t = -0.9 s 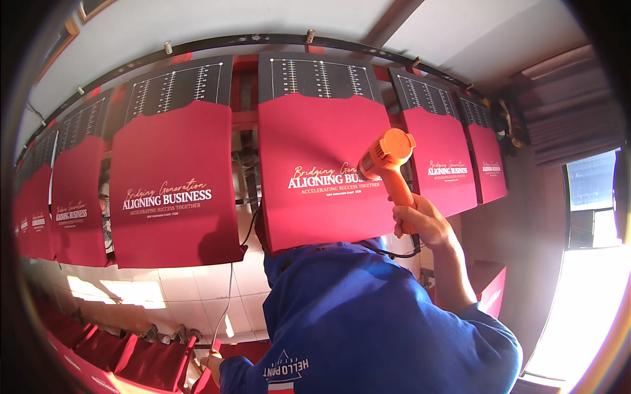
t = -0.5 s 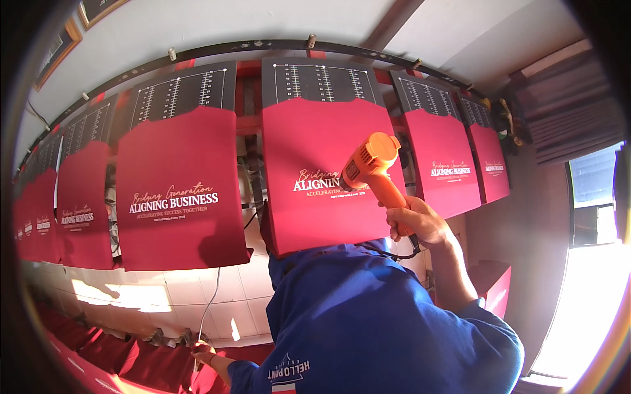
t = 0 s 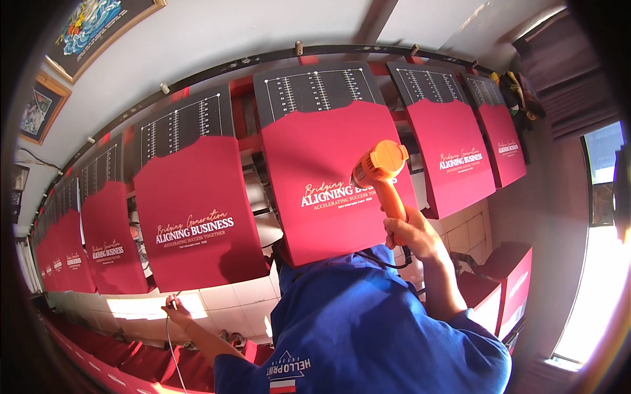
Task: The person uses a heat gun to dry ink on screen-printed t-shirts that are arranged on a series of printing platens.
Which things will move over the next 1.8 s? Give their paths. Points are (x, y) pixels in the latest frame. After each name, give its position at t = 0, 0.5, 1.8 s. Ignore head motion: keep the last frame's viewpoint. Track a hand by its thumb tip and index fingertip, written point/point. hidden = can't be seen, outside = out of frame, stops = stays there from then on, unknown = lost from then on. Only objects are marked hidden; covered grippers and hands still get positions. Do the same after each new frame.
orange heat gun: (383, 172) (368, 176) (358, 188)
power cord: (169, 335) (136, 313) (145, 314)
left hand: (160, 306)/(167, 299) (140, 270)/(148, 270) (148, 267)/(157, 274)
right hand: (387, 220)/(387, 222) (372, 224)/(367, 219) (358, 235)/(356, 225)

